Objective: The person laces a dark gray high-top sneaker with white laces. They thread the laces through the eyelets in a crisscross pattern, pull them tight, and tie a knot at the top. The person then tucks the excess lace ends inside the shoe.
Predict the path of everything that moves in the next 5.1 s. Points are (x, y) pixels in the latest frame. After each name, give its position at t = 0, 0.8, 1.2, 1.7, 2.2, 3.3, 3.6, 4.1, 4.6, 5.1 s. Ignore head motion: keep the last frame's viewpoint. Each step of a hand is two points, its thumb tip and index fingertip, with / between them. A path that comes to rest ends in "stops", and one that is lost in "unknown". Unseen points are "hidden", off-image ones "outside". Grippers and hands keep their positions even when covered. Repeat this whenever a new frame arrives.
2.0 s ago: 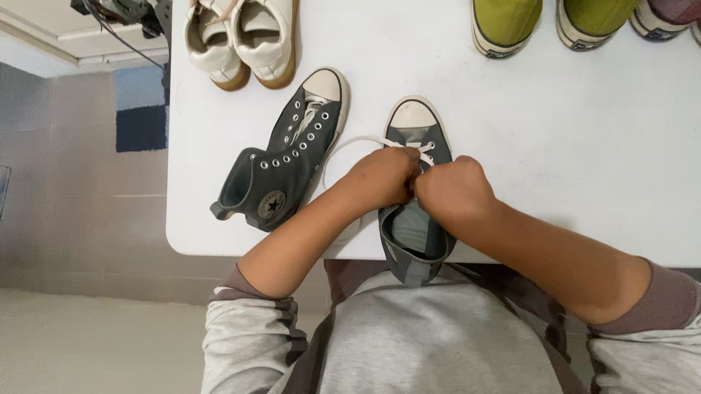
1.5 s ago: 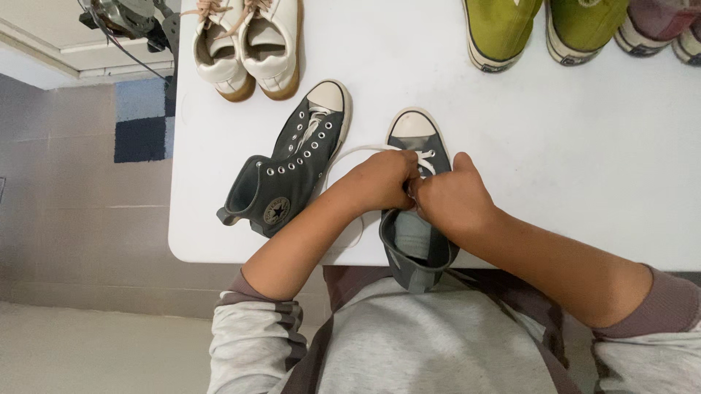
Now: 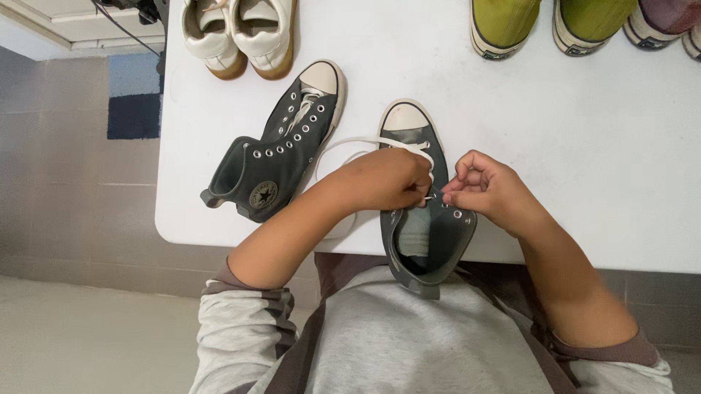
dark gray high-top sneaker: (419, 200) (420, 203) (421, 198) (453, 196) (423, 186) (416, 189) (418, 191) (414, 191) (420, 188) (416, 177)
white shoelace: (416, 153) (420, 152) (414, 169) (422, 168) (395, 160) (397, 167) (399, 169) (392, 162) (400, 163) (401, 154)
left hand: (419, 203)/(412, 200) (426, 201)/(418, 193) (417, 138)/(428, 130) (398, 142)/(412, 128) (378, 124)/(387, 115) (389, 104)/(384, 102) (389, 103)/(385, 101) (389, 102)/(384, 100) (391, 103)/(384, 99) (390, 100)/(385, 87)
right hand: (452, 195)/(460, 182) (443, 197)/(445, 190) (481, 190)/(473, 181) (528, 182)/(536, 172) (682, 127)/(675, 126) (515, 159)/(509, 164) (533, 150)/(530, 152) (430, 182)/(424, 169) (495, 173)/(505, 171) (442, 177)/(433, 161)

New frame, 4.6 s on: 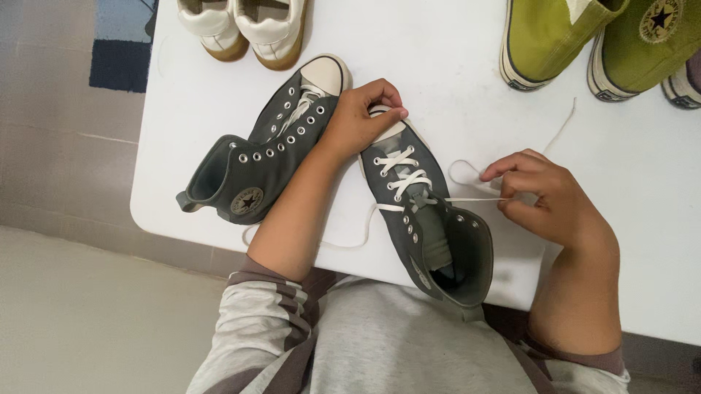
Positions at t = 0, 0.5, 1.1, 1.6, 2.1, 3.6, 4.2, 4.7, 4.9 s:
dark gray high-top sneaker: (422, 208) (421, 199) (422, 199) (423, 199) (419, 190) (417, 202) stops
white shoelace: (405, 180) (409, 173) (409, 174) (409, 174) (411, 163) stops
left hand: (404, 114)/(397, 109) (405, 113)/(401, 99) (409, 121)/(402, 104) (415, 139)/(411, 120) (407, 198)/(396, 196) (411, 204)/(401, 193) (404, 200)/(406, 190) (403, 201)/(406, 192) (401, 201)/(405, 196)
right hand: (502, 205)/(513, 206) (449, 203)/(441, 185) (459, 202)/(457, 198) (444, 198)/(439, 184) (444, 195)/(443, 188) (431, 202)/(425, 205) (444, 186)/(443, 188) (432, 195)/(435, 193) (435, 195)/(434, 197)

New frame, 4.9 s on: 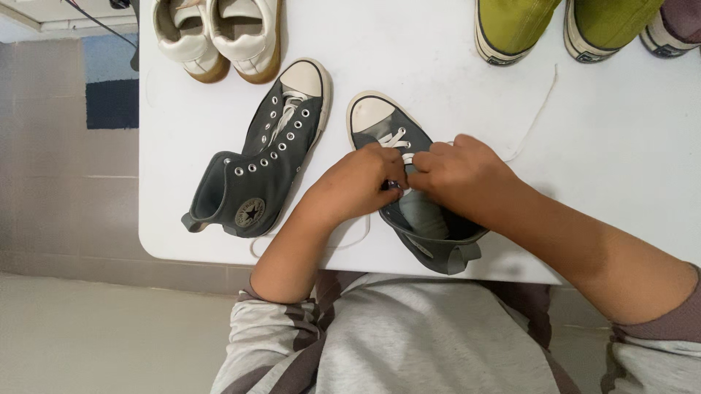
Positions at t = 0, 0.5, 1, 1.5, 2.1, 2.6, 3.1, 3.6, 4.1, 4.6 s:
dark gray high-top sneaker: (412, 190) (411, 190) (413, 190) (415, 193) (420, 194) (423, 195) (414, 197) (420, 197) (418, 200) (414, 206)
left hand: (396, 194)/(400, 188) (397, 194)/(405, 194) (397, 193)/(408, 193) (400, 196)/(402, 192) (399, 196)/(416, 187) (399, 194)/(414, 184) (409, 189)/(403, 184) (406, 199)/(417, 181) (405, 202)/(419, 186) (391, 209)/(407, 191)
right hand: (429, 183)/(428, 185) (431, 190)/(423, 191) (428, 184)/(436, 184) (426, 183)/(432, 177) (443, 182)/(427, 168) (455, 178)/(457, 169) (430, 175)/(422, 168) (438, 177)/(431, 169) (447, 184)/(447, 179) (466, 167)/(462, 162)

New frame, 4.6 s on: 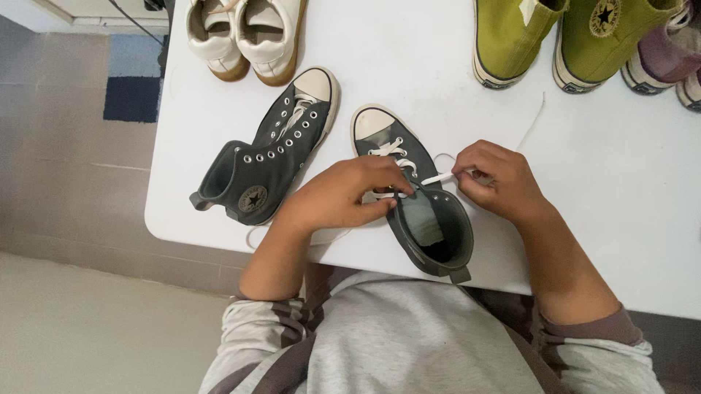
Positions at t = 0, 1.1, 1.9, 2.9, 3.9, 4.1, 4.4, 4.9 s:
dark gray high-top sneaker: (412, 194) (420, 204) (412, 185) (412, 172) stops
white shoelace: (404, 164) (392, 162) (350, 187) (399, 158) (398, 156) (398, 157) (390, 157) (392, 160)
left hand: (389, 202)/(406, 187) (374, 182)/(377, 182) (217, 194)/(222, 183) (404, 204)/(407, 201) (416, 228)/(406, 215) (406, 228)/(394, 219) (401, 229)/(395, 222) (402, 225)/(405, 221)
right hand: (462, 175)/(459, 169) (435, 142)/(421, 141) (429, 209)/(421, 185) (416, 235)/(413, 194) (417, 233)/(421, 223) (419, 234)/(417, 220) (409, 234)/(410, 219) (412, 233)/(414, 216)

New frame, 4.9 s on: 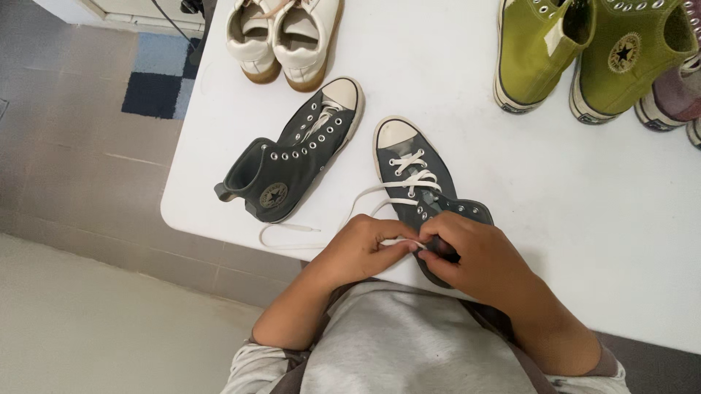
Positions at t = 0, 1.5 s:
left hand: (414, 247)/(416, 243) (408, 222)/(407, 214)
right hand: (422, 256)/(426, 239) (448, 237)/(448, 224)

